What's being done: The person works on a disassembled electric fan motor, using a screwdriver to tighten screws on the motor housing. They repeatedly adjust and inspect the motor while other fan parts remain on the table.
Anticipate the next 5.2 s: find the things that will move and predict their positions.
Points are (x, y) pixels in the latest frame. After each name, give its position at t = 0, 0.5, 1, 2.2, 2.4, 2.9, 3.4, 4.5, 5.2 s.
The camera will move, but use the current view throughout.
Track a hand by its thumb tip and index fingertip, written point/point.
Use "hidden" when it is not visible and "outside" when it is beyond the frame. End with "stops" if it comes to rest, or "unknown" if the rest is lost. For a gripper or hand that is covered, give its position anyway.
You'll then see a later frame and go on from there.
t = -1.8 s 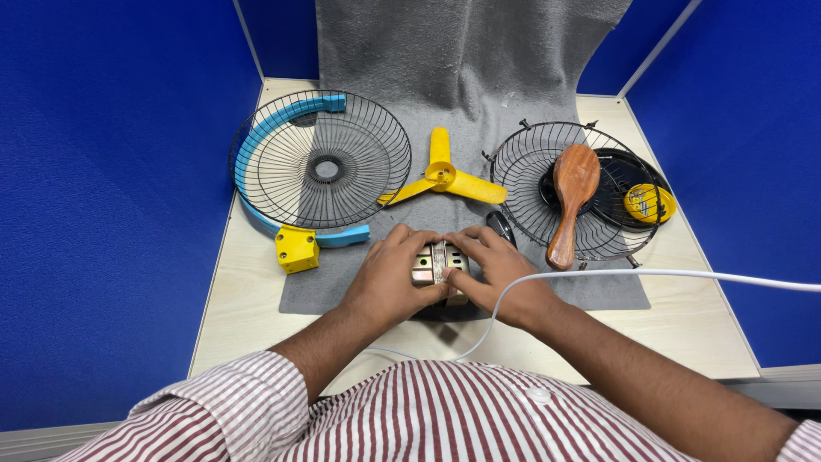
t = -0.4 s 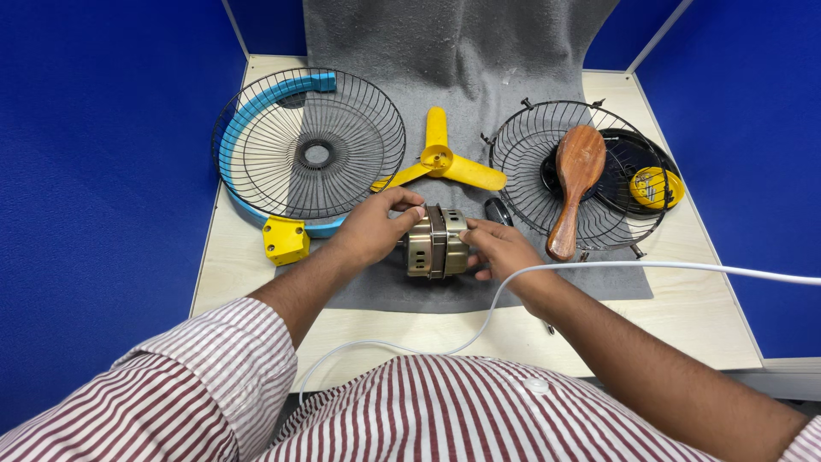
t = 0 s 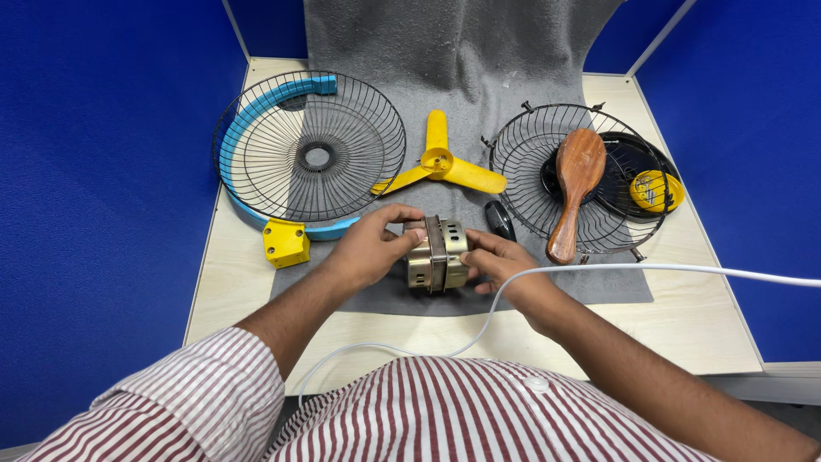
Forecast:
metal fan motor with shaft: (436, 254) (433, 263) (432, 251) (435, 271) (437, 266) (437, 276) (432, 269) (434, 245) (463, 227)
left hand: (424, 236)/(422, 218) (420, 258)/(399, 261) (409, 274)/(401, 217) (418, 302)/(419, 236) (421, 301)/(419, 233) (425, 298)/(408, 248) (415, 308)/(407, 237) (424, 216)/(404, 240) (404, 173)/(428, 207)
right hand: (464, 257)/(462, 235) (459, 262)/(451, 267) (465, 268)/(453, 233) (469, 269)/(459, 261) (469, 259)/(461, 254) (465, 273)/(455, 271) (461, 285)/(459, 260) (462, 228)/(441, 228) (503, 208)/(441, 237)

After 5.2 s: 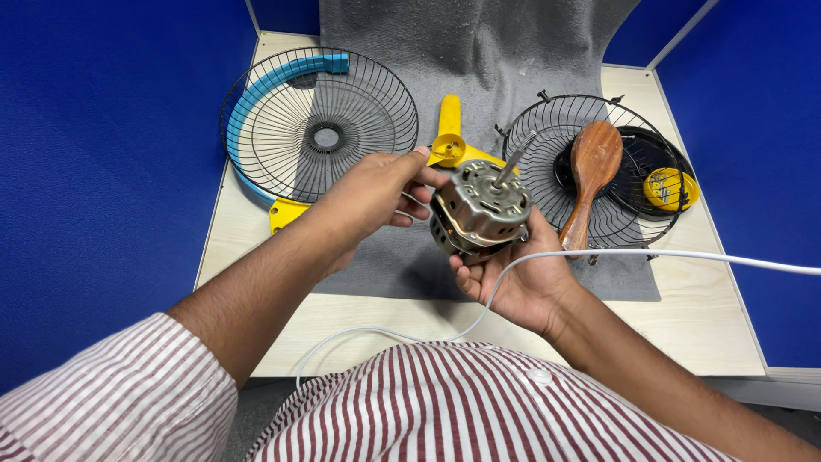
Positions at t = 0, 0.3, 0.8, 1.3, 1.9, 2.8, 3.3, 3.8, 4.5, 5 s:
metal fan motor with shaft: (480, 212) (499, 213) (504, 218) (511, 217) (510, 218) stops
left hand: (422, 152)/(445, 189) (439, 178)/(454, 168) (443, 196)/(458, 193) (460, 219)/(468, 195) (460, 225)/(465, 199) (462, 225)/(453, 189) (458, 225)/(451, 199) (459, 225)/(461, 201) (454, 221)/(458, 200) (451, 222)/(453, 203)
right hand: (522, 194)/(455, 221) (534, 198)/(468, 216) (523, 207)/(475, 224) (529, 208)/(479, 224) (523, 211)/(477, 225) (520, 218)/(477, 231) (524, 215)/(478, 231) (521, 217)/(477, 228) (527, 211)/(476, 229) (529, 211)/(476, 232)

